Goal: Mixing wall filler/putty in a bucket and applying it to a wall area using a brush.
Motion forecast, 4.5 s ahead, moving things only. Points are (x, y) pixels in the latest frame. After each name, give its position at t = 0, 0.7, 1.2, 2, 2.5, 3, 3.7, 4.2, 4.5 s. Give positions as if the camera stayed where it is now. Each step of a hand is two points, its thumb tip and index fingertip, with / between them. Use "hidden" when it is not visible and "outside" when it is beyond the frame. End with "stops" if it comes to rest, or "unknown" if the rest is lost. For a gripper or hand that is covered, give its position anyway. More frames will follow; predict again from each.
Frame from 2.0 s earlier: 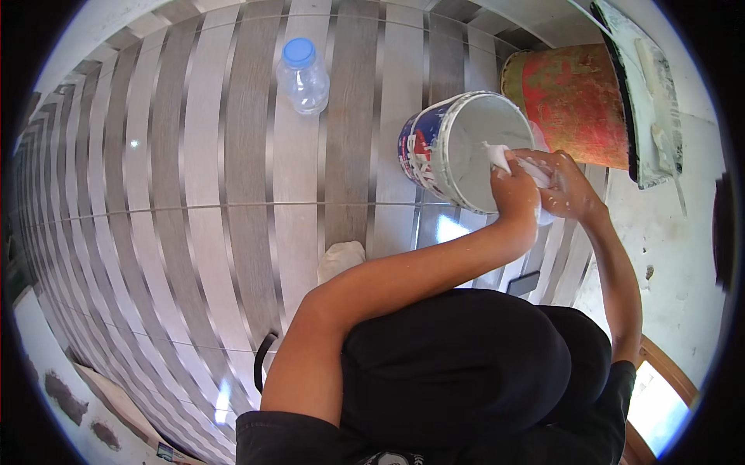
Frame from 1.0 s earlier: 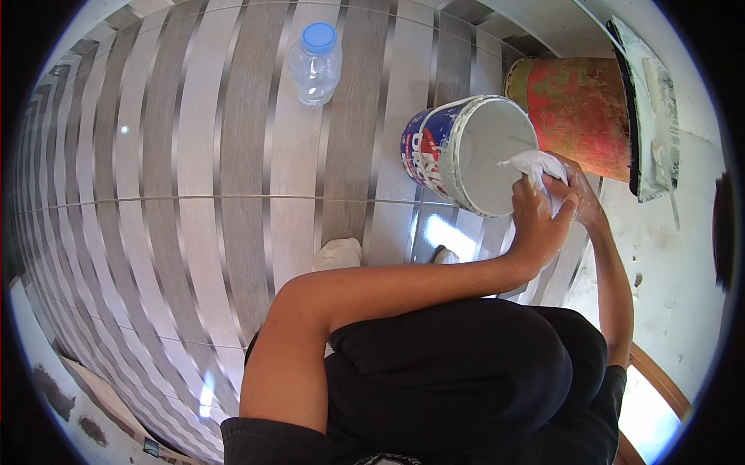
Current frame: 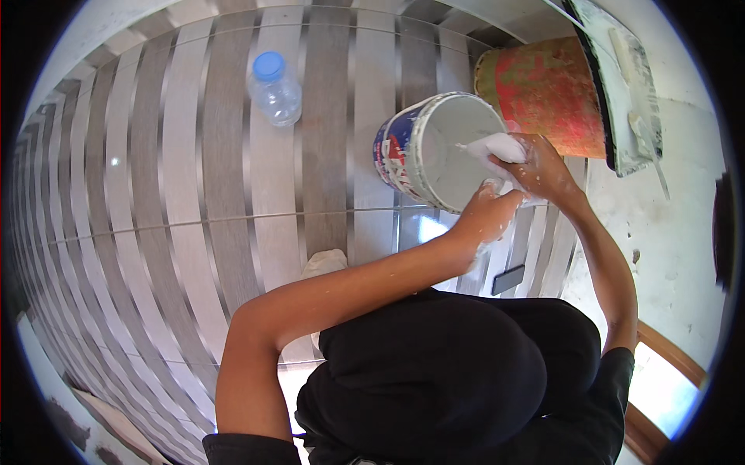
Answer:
plastic bag of white filler: (503, 151) (489, 148) (498, 151) (501, 163) (509, 163) (513, 166) (526, 196) (532, 202) (551, 217)
left hand: (527, 192)/(512, 194) (472, 202)/(440, 213) (451, 111)/(429, 128) (450, 131)/(426, 130) (474, 159)/(484, 135) (482, 163)/(499, 146) (528, 189)/(541, 181) (536, 200)/(550, 190) (563, 216)/(569, 210)
right hand: (495, 162)/(498, 147) (499, 168)/(490, 153) (512, 171)/(501, 150) (497, 178)/(494, 155) (497, 178)/(494, 155) (497, 179)/(495, 156) (496, 198)/(495, 169) (502, 201)/(505, 171) (516, 214)/(522, 189)

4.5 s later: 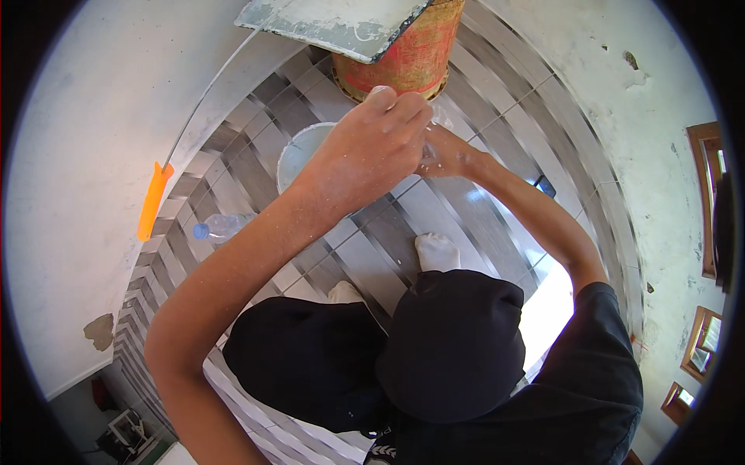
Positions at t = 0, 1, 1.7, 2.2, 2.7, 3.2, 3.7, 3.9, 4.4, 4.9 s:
plastic bag of white filler: (393, 156) (389, 178) (282, 173) (421, 205) (436, 149) (421, 151) (419, 156) stops
left hand: (397, 146)/(400, 134) (336, 125)/(351, 99) (175, 162)/(172, 162) (398, 143)/(398, 135) (424, 147)/(422, 124) (411, 134)/(409, 118) (403, 148)/(401, 137) (398, 151)/(397, 143) (412, 130)/(411, 114) (245, 244)/(206, 258)
right hand: (397, 172)/(393, 147) (387, 155)/(377, 118) (429, 129)/(419, 121) (430, 180)/(420, 150) (430, 142)/(427, 135) (430, 137)/(425, 130) (441, 141)/(438, 135) (440, 144)/(437, 139) (449, 146)/(446, 148) (396, 162)/(388, 158)

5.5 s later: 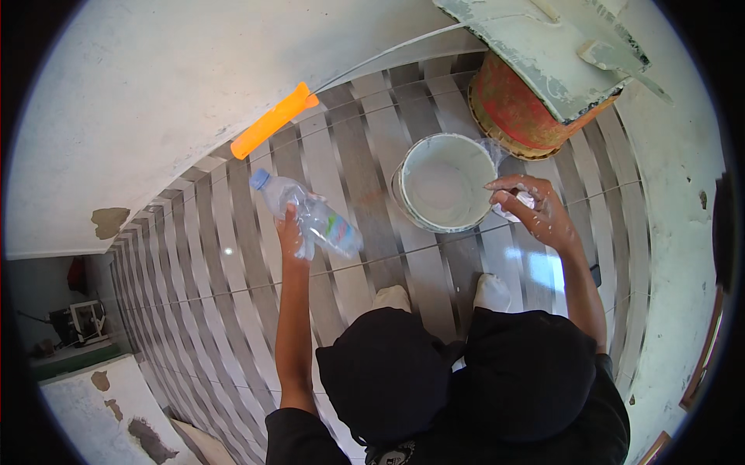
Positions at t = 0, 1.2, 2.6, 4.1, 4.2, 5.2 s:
clear plastic water bottle: (310, 216) (385, 254) (379, 197) (403, 232) (406, 233) (333, 210)
blue bottle cap: (260, 179) (428, 210) (532, 195) (447, 213) (446, 214) (304, 201)
left hand: (291, 204)/(300, 192) (396, 270)/(410, 204) (404, 219)/(374, 166) (410, 272)/(399, 205) (409, 272)/(399, 206) (346, 216)/(321, 196)
right hand: (500, 198)/(491, 191) (431, 243)/(431, 197) (524, 219)/(524, 191) (456, 228)/(458, 210) (453, 229)/(458, 212) (669, 132)/(660, 114)

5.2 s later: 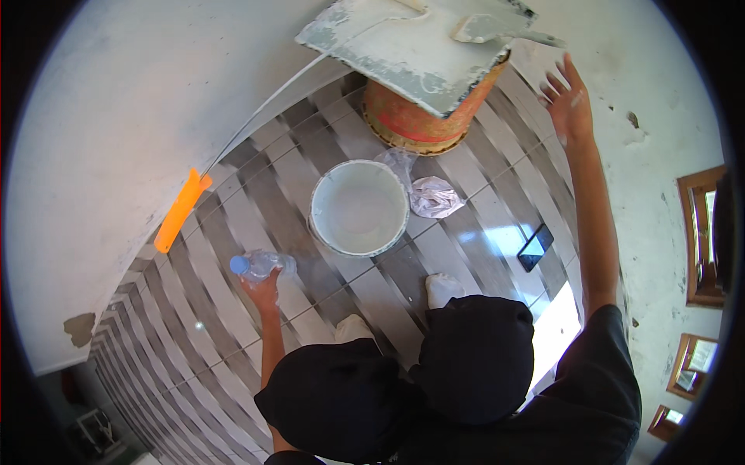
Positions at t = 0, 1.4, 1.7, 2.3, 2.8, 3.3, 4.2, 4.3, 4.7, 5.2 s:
white and blue paint bucket: (360, 208) (358, 236) (359, 242) (379, 241) (381, 232) (387, 229) (372, 223) stops
paint-covered flat brush: (503, 31) hidden hidden hidden hidden (510, 34) (474, 212) (433, 222) (353, 213) (361, 217)
left hand: (281, 267)/(253, 255) (325, 254)/(309, 245) (331, 255)/(316, 241) (357, 232)/(348, 222) (356, 215)/(348, 207) (372, 211)/(359, 197) (336, 187)/(325, 205) (337, 187)/(328, 204) (338, 189)/(327, 205) (340, 184)/(330, 196)
right hand: (573, 77)/(560, 63) (387, 269)/(394, 254) (407, 265)/(408, 255) (455, 246)/(444, 244) (480, 215)/(468, 212) (552, 39)/(540, 43) (492, 208)/(477, 204) (441, 223)/(433, 220) (357, 218)/(358, 207) (366, 219)/(367, 211)

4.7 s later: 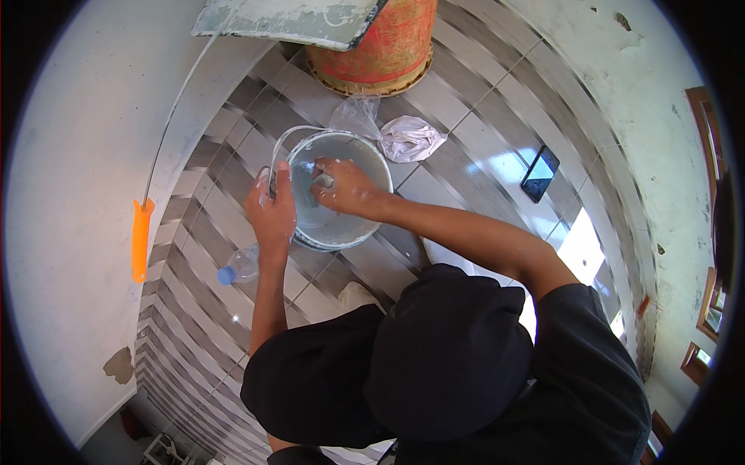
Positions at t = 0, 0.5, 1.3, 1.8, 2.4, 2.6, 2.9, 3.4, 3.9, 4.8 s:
paint-covered flat brush: (317, 181) (327, 183) (310, 167) (335, 191) (319, 178) (339, 199) (313, 169) (325, 191) (316, 182) (319, 195)
left hand: (282, 165)/(280, 183) (283, 160)/(281, 173) (287, 157)/(283, 171) (287, 158)/(284, 172) (296, 155)/(287, 160) (293, 157)/(283, 163) (294, 155)/(288, 166) (300, 153)/(293, 166) (296, 156)/(291, 171) (286, 158)/(279, 176)
right hand: (318, 187)/(319, 174) (329, 185)/(330, 175) (338, 178)/(331, 171) (357, 191)/(351, 182) (338, 187)/(333, 178) (358, 197)/(348, 189) (343, 179)/(334, 176) (339, 203)/(336, 188) (339, 187)/(336, 179) (329, 206)/(329, 192)

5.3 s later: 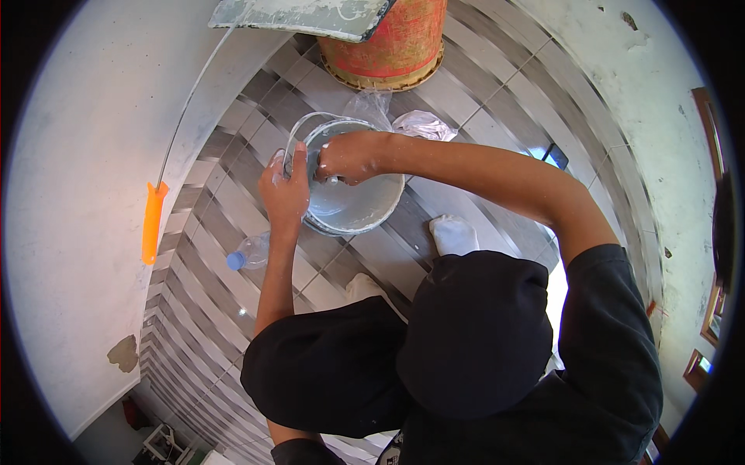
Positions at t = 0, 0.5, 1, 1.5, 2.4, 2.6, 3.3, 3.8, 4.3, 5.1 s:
white and blue paint bucket: (350, 178) (349, 176) (351, 176) (350, 175) (348, 175) (345, 177) (351, 177) (353, 179) (353, 180) (341, 191)
paint-covered flat brush: (318, 172) (349, 189) (346, 190) (324, 170) (339, 184) (341, 189) (339, 179) (325, 174) (325, 177) (306, 188)
left hand: (300, 144)/(291, 158) (297, 145)/(292, 164) (302, 143)/(293, 160) (300, 143)/(291, 158) (294, 145)/(290, 163) (291, 148)/(290, 167) (299, 146)/(295, 163) (302, 149)/(298, 166) (300, 148)/(298, 162) (298, 175)/(294, 189)
right hand: (341, 182)/(331, 178) (361, 189)/(354, 181) (360, 192)/(351, 184) (343, 173)/(336, 169) (352, 190)/(344, 182) (359, 192)/(346, 188) (355, 182)/(347, 171) (330, 193)/(339, 184) (338, 179)/(333, 174) (323, 192)/(320, 185)

